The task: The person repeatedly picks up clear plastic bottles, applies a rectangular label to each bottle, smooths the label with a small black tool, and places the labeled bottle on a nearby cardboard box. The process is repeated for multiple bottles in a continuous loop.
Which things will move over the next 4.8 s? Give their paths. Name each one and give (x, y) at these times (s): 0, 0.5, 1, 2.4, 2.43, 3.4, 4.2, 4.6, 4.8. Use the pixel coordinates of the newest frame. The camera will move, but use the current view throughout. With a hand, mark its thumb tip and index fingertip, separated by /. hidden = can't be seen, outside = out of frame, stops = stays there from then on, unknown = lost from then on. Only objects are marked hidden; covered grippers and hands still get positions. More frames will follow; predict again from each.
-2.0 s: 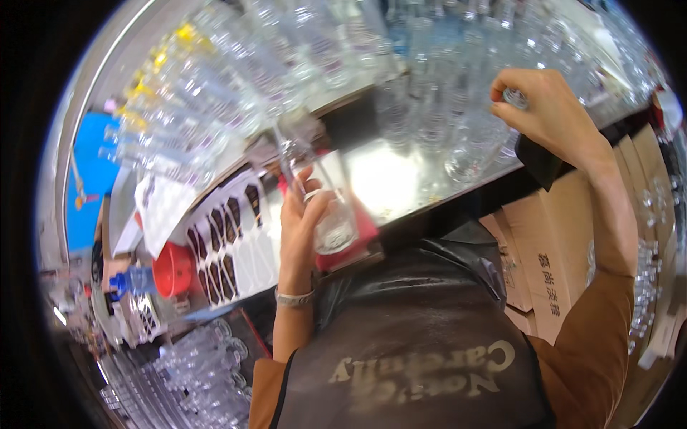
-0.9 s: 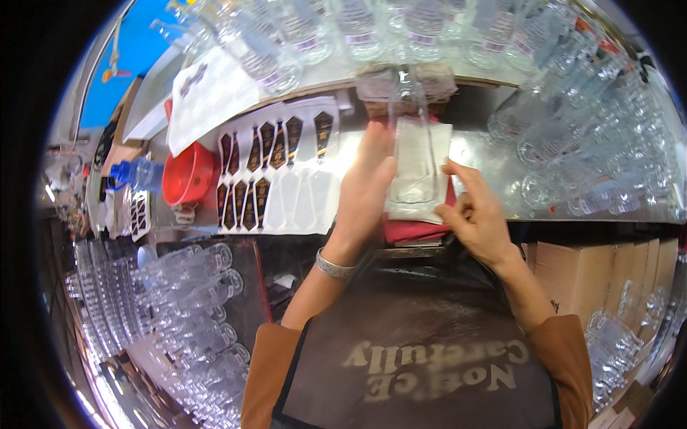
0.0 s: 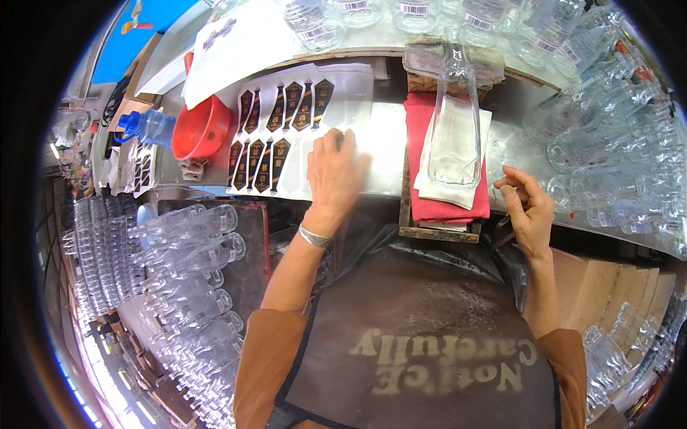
black and gold tie-shaped label: (350, 121) (341, 161) (346, 165) (321, 168) (322, 168) (455, 128) (444, 148) (445, 132) (444, 130)
small black squeegee: (505, 232) (503, 228) (505, 225) (501, 230) (501, 230) (503, 217) (477, 194) (487, 206) (489, 207)
left hand: (364, 156)/(351, 133) (338, 179)/(317, 144) (215, 117)/(207, 116) (364, 197)/(353, 163) (362, 198)/(353, 165) (453, 153)/(464, 148) (449, 124)/(464, 77) (437, 125)/(422, 91) (439, 134)/(425, 92)
right hand: (506, 187)/(505, 170) (505, 187)/(506, 173) (510, 187)/(510, 175) (507, 188)/(508, 174) (506, 188)/(507, 174) (498, 176)/(497, 161) (462, 134)/(470, 114) (475, 139)/(474, 114) (473, 146)/(470, 121)

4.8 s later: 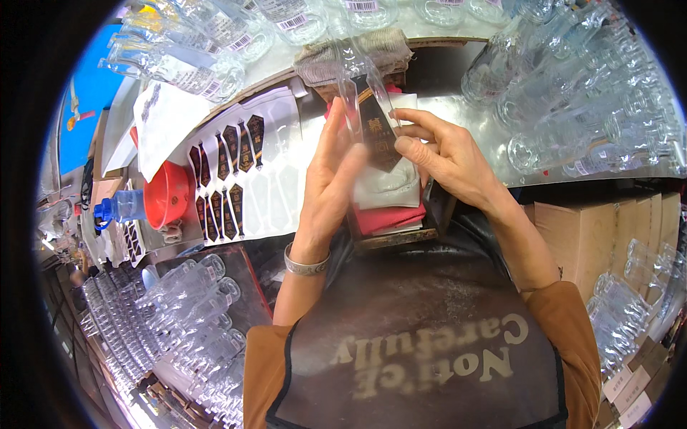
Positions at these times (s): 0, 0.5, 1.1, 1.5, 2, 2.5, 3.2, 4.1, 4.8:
black and gold tie-shaped label: (376, 129) (373, 127) (375, 133) (378, 136) (384, 132) (384, 134) (385, 129) (378, 132) (385, 145)
small black squeegee: (437, 199) (437, 202) (435, 145) (416, 133) (437, 118) (375, 31) (383, 32) (381, 88) (386, 110)
left hand: (357, 145)/(336, 102) (373, 154)/(339, 100) (374, 155)/(339, 103) (376, 156)/(341, 105) (376, 153)/(337, 102) (378, 154)/(339, 103) (380, 151)/(340, 101) (385, 193)/(334, 124) (385, 196)/(338, 126)
right hand: (398, 143)/(394, 113) (394, 150)/(395, 120) (393, 77)/(384, 94) (358, 68)/(374, 95) (431, 59)/(411, 82) (369, 34)/(352, 16) (383, 27)/(368, 1) (383, 87)/(375, 66) (391, 114)/(376, 81)

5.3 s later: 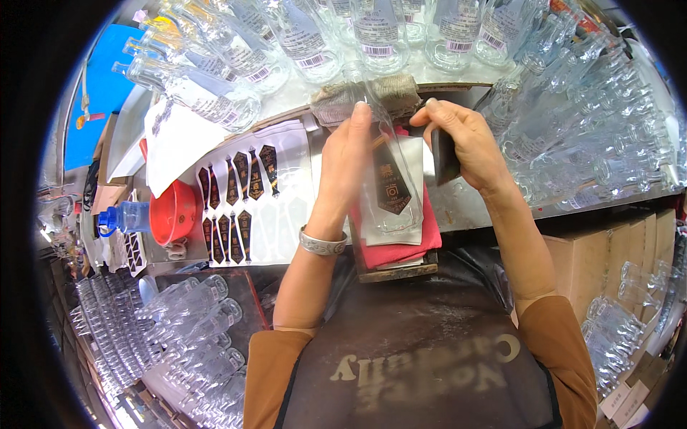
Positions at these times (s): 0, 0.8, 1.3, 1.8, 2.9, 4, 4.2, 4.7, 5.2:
clear rectangular barcode label: (165, 114) (165, 114) (165, 114) (165, 114) (165, 114) (170, 110) (179, 108) (193, 133) (188, 142)
small black squeegee: (444, 157) (429, 164) (428, 157) (365, 120) (436, 236) (476, 228) (471, 227) (471, 232) (477, 237)
left hand: (359, 105)/(379, 129) (344, 110)/(382, 127) (339, 116)/(382, 123) (332, 150)/(349, 138) (401, 224)/(343, 164) (188, 103)/(173, 107) (198, 105)/(182, 108) (229, 153)/(192, 143) (224, 161)/(188, 144)
right hand: (428, 102)/(412, 123) (368, 109)/(388, 142) (399, 103)/(393, 123) (375, 116)/(353, 101) (441, 235)/(432, 219) (465, 176)/(465, 161) (460, 174)/(461, 159) (460, 190)/(461, 173) (469, 194)/(470, 180)

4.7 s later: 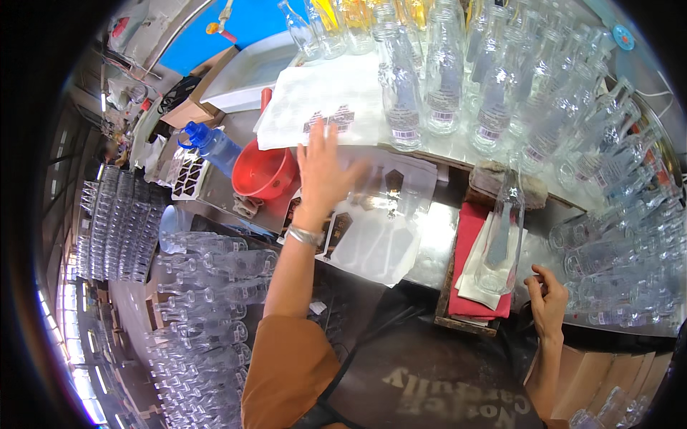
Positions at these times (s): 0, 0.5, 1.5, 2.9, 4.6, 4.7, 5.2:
clear rectangular barcode label: (339, 118) (321, 121) (399, 200) (509, 247) (510, 251) stops
small black squeegee: (524, 316) (525, 322) hidden (516, 293) hidden hidden (514, 226)
left hand: (366, 157)/(333, 126) (346, 159)/(321, 123) (389, 195)/(393, 191) (499, 252)/(507, 218) (489, 283)/(484, 224) (489, 284)/(487, 227) (482, 287)/(463, 222)
right hand: (530, 280)/(535, 268) (533, 286)/(537, 276) (494, 301)/(510, 278) (512, 245)/(514, 227) (505, 284)/(510, 275) (499, 287)/(503, 278) (518, 231)/(519, 220)

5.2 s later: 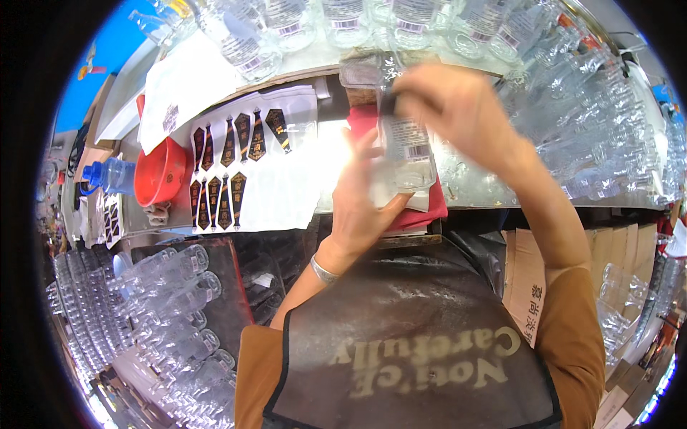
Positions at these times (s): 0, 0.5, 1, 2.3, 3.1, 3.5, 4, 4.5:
clear glass bottle: (404, 129) (387, 126) (383, 132) (523, 233) (606, 288) (606, 289) hidden hidden
clear glass bottle: (550, 163) (550, 163) (550, 163) (550, 163) (550, 163) (549, 161) (546, 158) (404, 120)
clear rectangular barcode label: (409, 137) (392, 127) (388, 139) hidden hidden hidden hidden hidden
small black squeegee: (401, 105) (382, 172) (436, 101) hidden (603, 290) (611, 303) (566, 201) (525, 213)
left hand: (402, 192)/(339, 124) (383, 193)/(336, 129) (383, 195)/(346, 132) (469, 246)/(451, 140) (500, 213)/(504, 167) (490, 209)/(496, 169) (452, 195)/(458, 154) (412, 145)/(385, 96)
right hand: (411, 110)/(405, 95) (414, 162)/(408, 148) (437, 114)/(437, 89) (566, 259)/(580, 231) (625, 278)/(628, 284) (632, 285)/(641, 291) (572, 144)/(581, 130) (429, 54)/(441, 35)

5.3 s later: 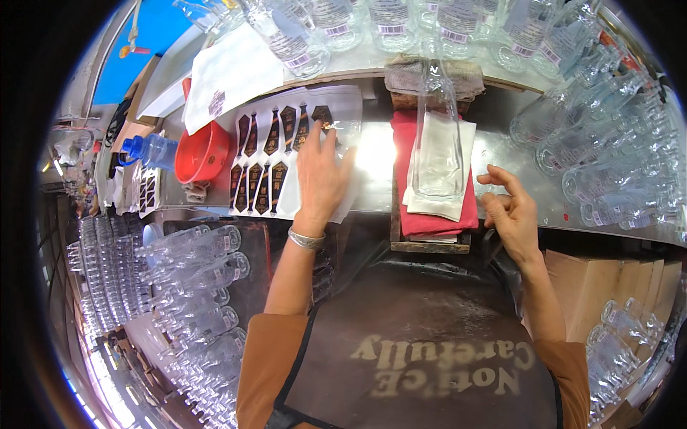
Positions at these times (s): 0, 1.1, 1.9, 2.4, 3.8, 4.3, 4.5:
black and gold tie-shaped label: (323, 118) (304, 181) (346, 136) (446, 141) (441, 137) stops
small black squeegee: (489, 245) (492, 244) hidden hidden (478, 229) stops
left hand: (354, 152)/(337, 126) (347, 197)/(329, 172) (344, 148)/(349, 139) (434, 177)/(445, 161) (437, 168)/(414, 117) unknown
right hand: (483, 197)/(488, 170) (489, 199)/(490, 178) (460, 204)/(472, 152) (455, 203)/(469, 152) (465, 157)/(459, 145) (452, 167)/(455, 144) (451, 167)/(456, 144)

